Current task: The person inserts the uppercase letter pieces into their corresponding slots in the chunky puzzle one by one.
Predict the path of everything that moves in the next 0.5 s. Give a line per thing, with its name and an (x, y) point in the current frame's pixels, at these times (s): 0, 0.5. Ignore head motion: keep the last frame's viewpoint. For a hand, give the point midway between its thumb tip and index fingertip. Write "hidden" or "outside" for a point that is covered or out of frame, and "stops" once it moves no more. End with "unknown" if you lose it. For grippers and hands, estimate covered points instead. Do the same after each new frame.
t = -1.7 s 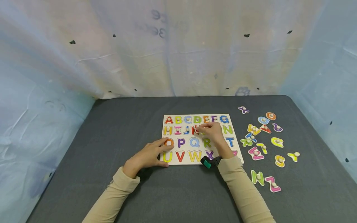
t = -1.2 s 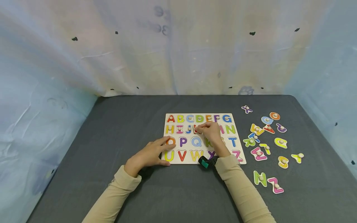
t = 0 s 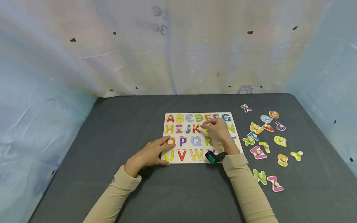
right hand: (200, 126) (212, 121)

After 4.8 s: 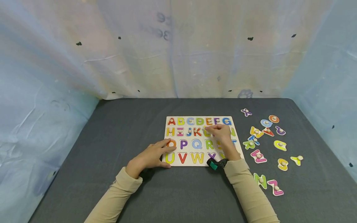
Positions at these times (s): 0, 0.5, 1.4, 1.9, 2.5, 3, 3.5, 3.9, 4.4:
right hand: (205, 129) (204, 131) (203, 133) (204, 132) (215, 128) (234, 134) (247, 144) (254, 151) (257, 155)

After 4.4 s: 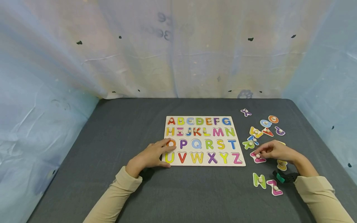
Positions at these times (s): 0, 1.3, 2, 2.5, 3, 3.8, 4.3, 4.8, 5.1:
pink letter M piece: (258, 157) (239, 142) (218, 133) stops
right hand: (256, 155) (239, 142) (218, 132) (215, 131) (215, 131) (219, 130) (230, 133) (243, 152) (252, 166)

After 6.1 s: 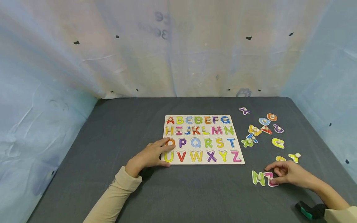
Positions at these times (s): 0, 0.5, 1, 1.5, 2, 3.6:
green letter N piece: (258, 178) (258, 178) (256, 174) (250, 161) (242, 144) hidden
pink letter Z piece: (271, 179) (264, 168) (261, 165) (259, 163) stops
right hand: (267, 177) (262, 177) (256, 175) (250, 162) (242, 146) unknown

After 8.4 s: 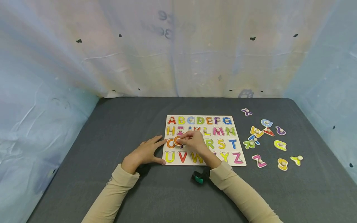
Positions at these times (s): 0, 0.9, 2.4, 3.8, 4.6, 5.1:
orange letter O piece: (178, 141) (171, 143) stops
right hand: (176, 141) (168, 143) (197, 127) (279, 126) (281, 131) (279, 129)

